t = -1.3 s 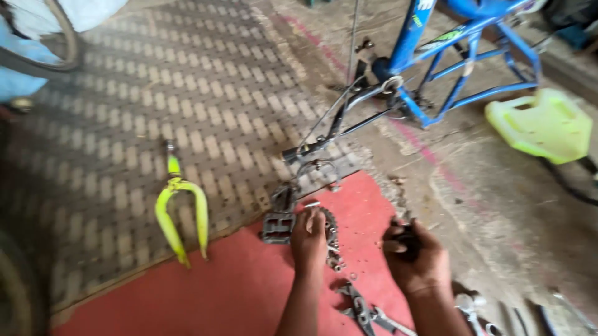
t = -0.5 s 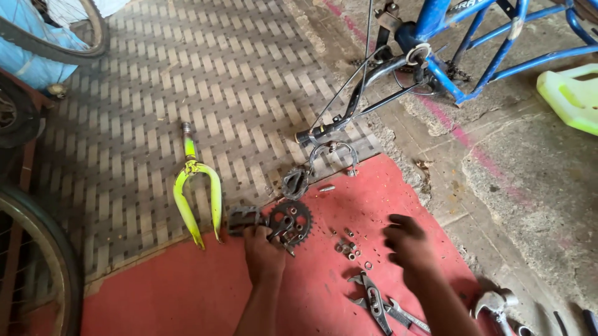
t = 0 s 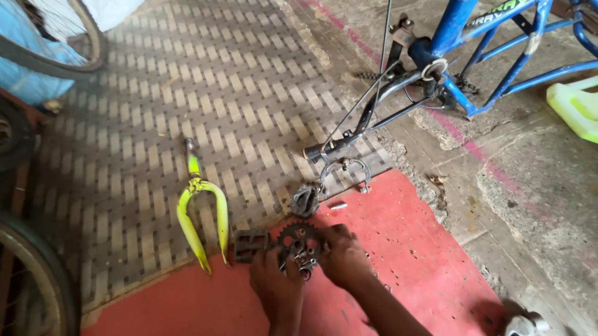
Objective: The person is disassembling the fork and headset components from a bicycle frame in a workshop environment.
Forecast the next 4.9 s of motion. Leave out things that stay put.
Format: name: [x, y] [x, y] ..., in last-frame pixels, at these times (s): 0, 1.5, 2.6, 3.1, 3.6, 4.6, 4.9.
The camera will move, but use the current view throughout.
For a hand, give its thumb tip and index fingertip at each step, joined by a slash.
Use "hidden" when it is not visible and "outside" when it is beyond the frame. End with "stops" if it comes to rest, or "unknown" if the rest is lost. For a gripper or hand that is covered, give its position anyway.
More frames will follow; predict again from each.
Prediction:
chainring with crank and pedal: [285, 245] [270, 259] [270, 259] [270, 259] [270, 259] hidden hidden
small metal nuts and washers: [308, 264] [283, 279] [283, 279] hidden hidden hidden hidden
blue and yellow bicycle frame: [486, 42] [486, 42] [486, 42] [486, 42] [486, 42] [486, 42] [483, 8]
black handlebar with brake levers and cable: [369, 112] [369, 112] [369, 112] [369, 112] [369, 112] [369, 112] [368, 132]
left hand: [292, 258]/[280, 250] [377, 275]/[352, 237] [368, 301]/[351, 267] [365, 299]/[350, 265] unknown
right hand: [320, 253]/[321, 233] [399, 325]/[432, 304] [299, 282]/[298, 248] [350, 293]/[361, 261] unknown

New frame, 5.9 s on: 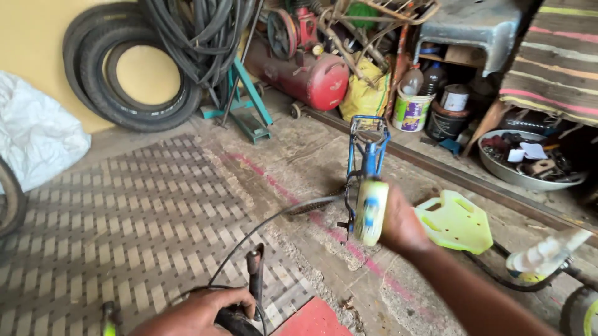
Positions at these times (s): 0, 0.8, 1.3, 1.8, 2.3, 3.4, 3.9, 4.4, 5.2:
blue and yellow bicycle frame: [368, 177] [374, 207] stops
black handlebar with brake levers and cable: [241, 313] outside [293, 311] [360, 333] [351, 327] [355, 332] [337, 334] [292, 280] [333, 283]
left hand: outside/[245, 316] [279, 302]/[277, 287] [264, 233]/[284, 230] [296, 319]/[285, 279] [292, 280]/[279, 260] [300, 233]/[308, 245] [294, 265]/[291, 280] [260, 265]/[277, 285] [291, 250]/[312, 257]
right hand: [389, 193]/[386, 191] [424, 286]/[417, 240] outside/[486, 333] outside outside/[554, 299] outside/[540, 331] [361, 288]/[364, 250] [336, 201]/[326, 189] [113, 135]/[11, 33]

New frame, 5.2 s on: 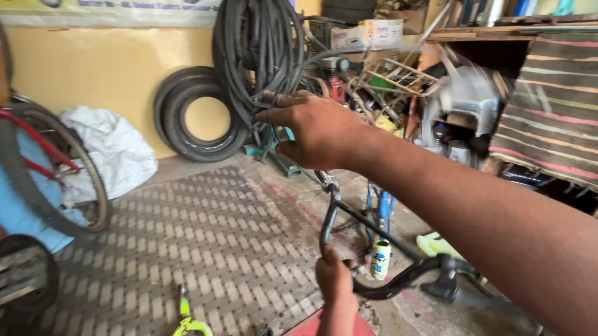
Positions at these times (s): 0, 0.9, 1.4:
black handlebar with brake levers and cable: [360, 257] [374, 237] [381, 225]
left hand: [327, 245]/[340, 254] [356, 247]/[367, 243] [343, 265]/[349, 270]
right hand: [281, 151]/[257, 112] [438, 250]/[434, 237] [386, 268]/[387, 260]

